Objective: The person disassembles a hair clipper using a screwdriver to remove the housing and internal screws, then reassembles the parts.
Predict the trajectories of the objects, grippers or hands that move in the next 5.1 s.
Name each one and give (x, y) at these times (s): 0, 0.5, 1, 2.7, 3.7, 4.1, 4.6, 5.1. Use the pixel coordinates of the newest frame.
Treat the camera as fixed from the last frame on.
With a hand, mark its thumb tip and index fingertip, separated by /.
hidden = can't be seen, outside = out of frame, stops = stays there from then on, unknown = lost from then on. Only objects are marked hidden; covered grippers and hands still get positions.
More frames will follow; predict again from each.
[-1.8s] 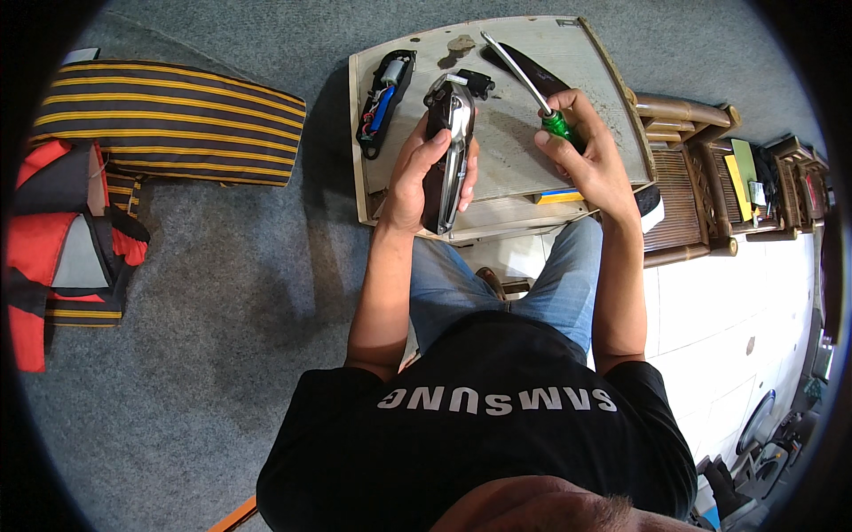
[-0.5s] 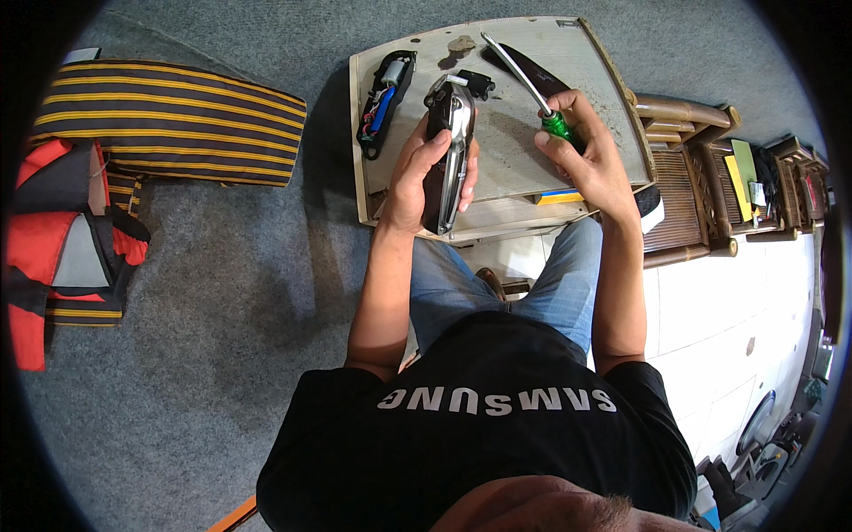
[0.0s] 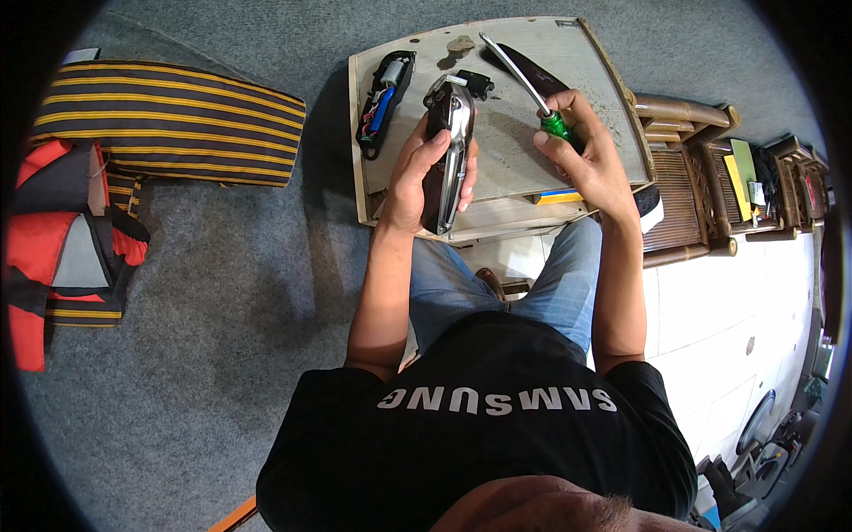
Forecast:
silver and black hair clipper: (450, 153) (450, 153) hidden hidden (450, 154) (443, 153) (433, 152) (432, 149)

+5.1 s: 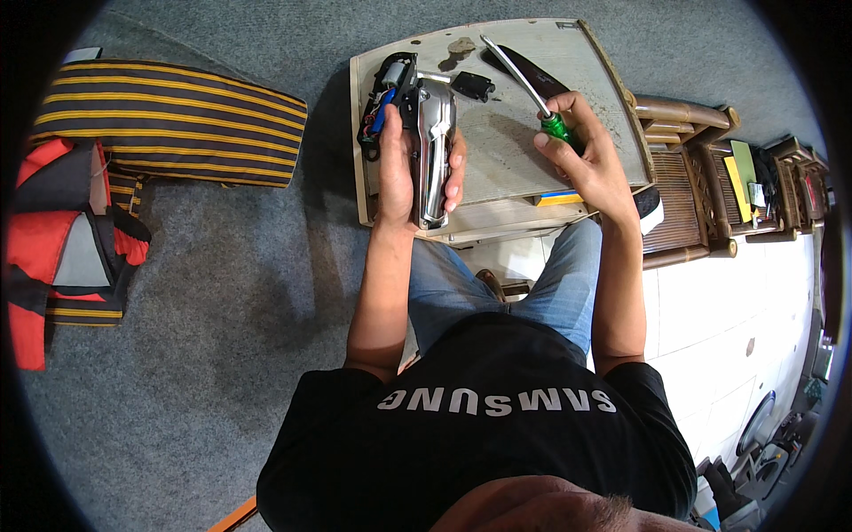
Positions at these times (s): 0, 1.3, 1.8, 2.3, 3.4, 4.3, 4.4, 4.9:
left hand: (380, 111)/(463, 107) (380, 111)/(464, 107) (382, 110)/(464, 108) (378, 110)/(465, 108) (382, 110)/(465, 107) (437, 118)/(453, 130) (434, 117)/(453, 130) (398, 113)/(451, 108)

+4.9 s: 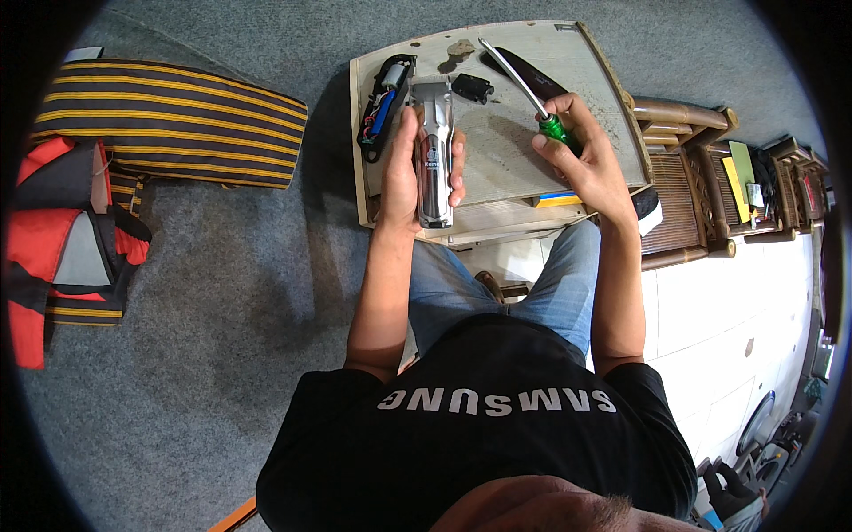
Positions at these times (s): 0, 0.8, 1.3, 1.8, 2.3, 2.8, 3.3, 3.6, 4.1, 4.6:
left hand: (399, 113)/(451, 109) (390, 116)/(464, 114) (392, 116)/(459, 120) (389, 120)/(460, 114) (378, 117)/(462, 111) (380, 118)/(465, 112) (379, 118)/(465, 111) (378, 113)/(459, 113) (382, 108)/(461, 110) (387, 112)/(462, 108)

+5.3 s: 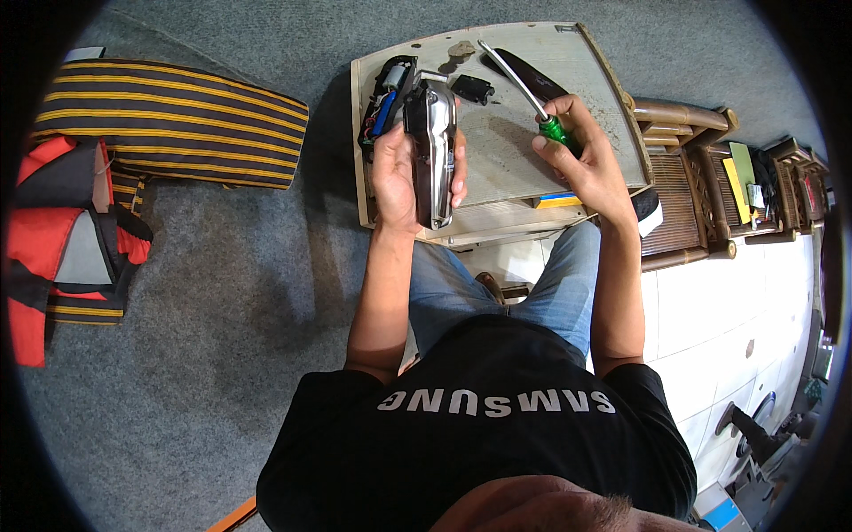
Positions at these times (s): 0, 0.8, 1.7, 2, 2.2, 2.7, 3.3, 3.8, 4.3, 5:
left hand: (393, 123)/(457, 103) (406, 119)/(458, 105) (400, 113)/(463, 114) (404, 114)/(466, 115) (405, 115)/(468, 114) (407, 115)/(466, 115) (403, 118)/(466, 111) (391, 124)/(466, 107) (409, 122)/(462, 117) (435, 124)/(457, 122)

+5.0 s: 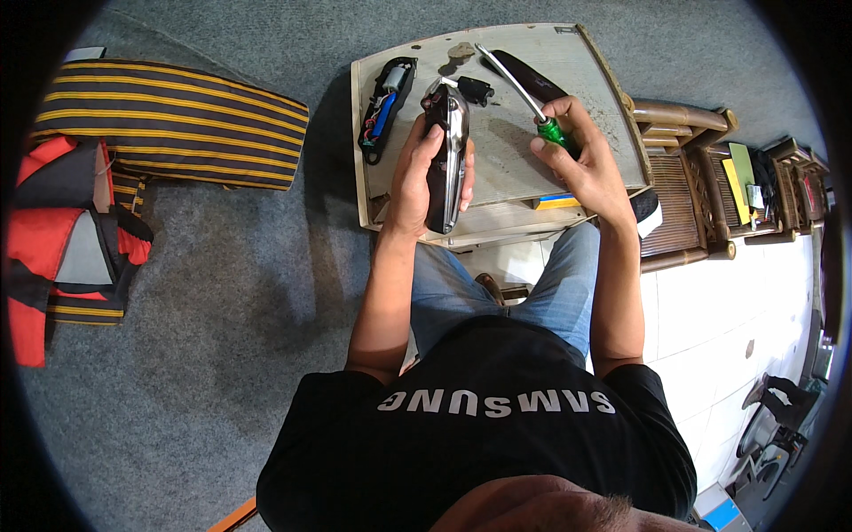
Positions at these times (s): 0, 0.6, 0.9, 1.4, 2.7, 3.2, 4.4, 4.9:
left hand: (435, 125)/(457, 123) (427, 122)/(468, 115) (406, 116)/(466, 111) (393, 116)/(470, 113) (398, 121)/(469, 112) (397, 121)/(468, 112) (410, 123)/(457, 117) (438, 122)/(452, 114)

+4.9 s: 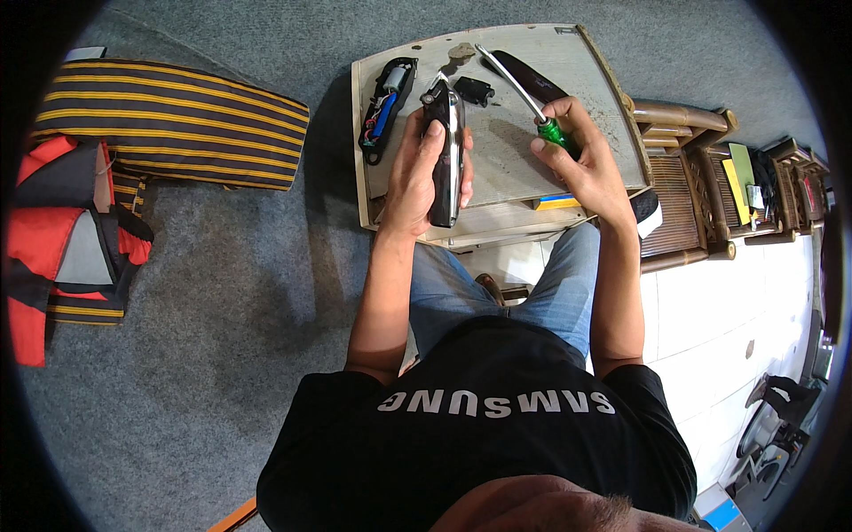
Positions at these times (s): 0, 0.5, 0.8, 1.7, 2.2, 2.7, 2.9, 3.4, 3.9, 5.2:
silver and black hair clipper: (446, 152) (449, 153) (447, 146) (455, 158) (438, 154) (428, 152) (423, 151) (417, 150) (430, 149) (413, 127)
green-handled screwdriver: (541, 116) (540, 116) (540, 116) (540, 116) (539, 115) (541, 110) (540, 110) (521, 114) (546, 95) hidden
left hand: (438, 123)/(452, 115) (445, 126)/(449, 114) (439, 145)/(445, 113) (457, 130)/(468, 127) (410, 114)/(460, 113) (381, 111)/(457, 110) (378, 110)/(454, 109) (379, 110)/(451, 114) (390, 106)/(460, 111) (424, 85)/(407, 84)
right hand: (534, 146)/(542, 125) (535, 147)/(543, 126) (534, 146)/(543, 125) (535, 146)/(543, 124) (535, 147)/(542, 123) (537, 142)/(544, 120) (536, 142)/(542, 119) (523, 145)/(520, 123) (539, 114)/(527, 97) (535, 119)/(528, 96)

